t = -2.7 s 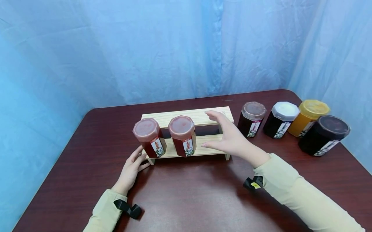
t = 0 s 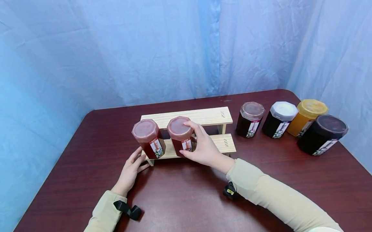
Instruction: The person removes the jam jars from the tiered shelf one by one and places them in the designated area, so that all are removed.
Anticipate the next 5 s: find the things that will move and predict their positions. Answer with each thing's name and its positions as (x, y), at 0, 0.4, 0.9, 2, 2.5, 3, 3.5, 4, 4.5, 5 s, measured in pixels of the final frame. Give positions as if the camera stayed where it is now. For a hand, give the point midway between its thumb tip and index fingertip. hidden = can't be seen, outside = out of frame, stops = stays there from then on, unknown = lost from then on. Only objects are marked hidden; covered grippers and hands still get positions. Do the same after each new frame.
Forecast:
red jam jar: (181, 136) (182, 136) (188, 139) (210, 142) (226, 142) (248, 140) (264, 139) (271, 141) (282, 142) (290, 142)
right hand: (185, 137) (186, 137) (191, 138) (215, 143) (232, 143) (253, 142) (270, 141) (276, 142) (285, 139) (294, 138)

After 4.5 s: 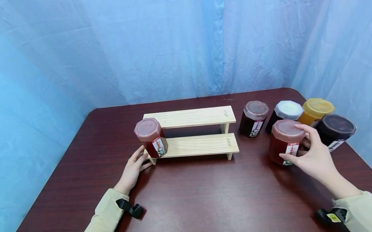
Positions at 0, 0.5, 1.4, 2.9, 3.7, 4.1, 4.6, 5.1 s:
red jam jar: (286, 142) (295, 142) (299, 141) (297, 136) stops
right hand: (289, 139) (299, 139) (303, 139) (302, 135) (302, 134) (305, 135) (306, 138) (280, 140)

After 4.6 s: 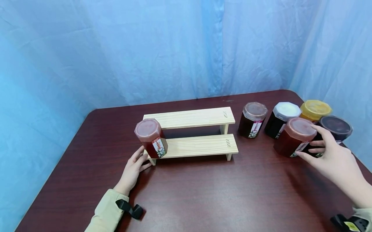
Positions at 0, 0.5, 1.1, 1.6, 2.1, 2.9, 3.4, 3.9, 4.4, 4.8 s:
right hand: (304, 139) (279, 141) (246, 137) (214, 142) (187, 141) (161, 136) (155, 137) stops

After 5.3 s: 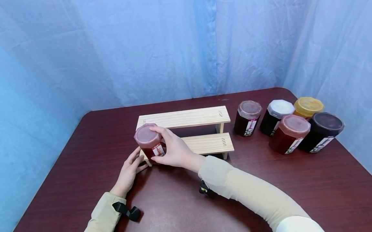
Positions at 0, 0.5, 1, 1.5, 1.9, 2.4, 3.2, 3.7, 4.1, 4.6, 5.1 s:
red jam jar: (150, 142) (155, 144) (166, 146) (178, 144) (195, 140) (220, 139) (249, 136) (256, 137) stops
right hand: (155, 143) (160, 145) (170, 146) (182, 144) (198, 141) (224, 140) (253, 137) (259, 136) stops

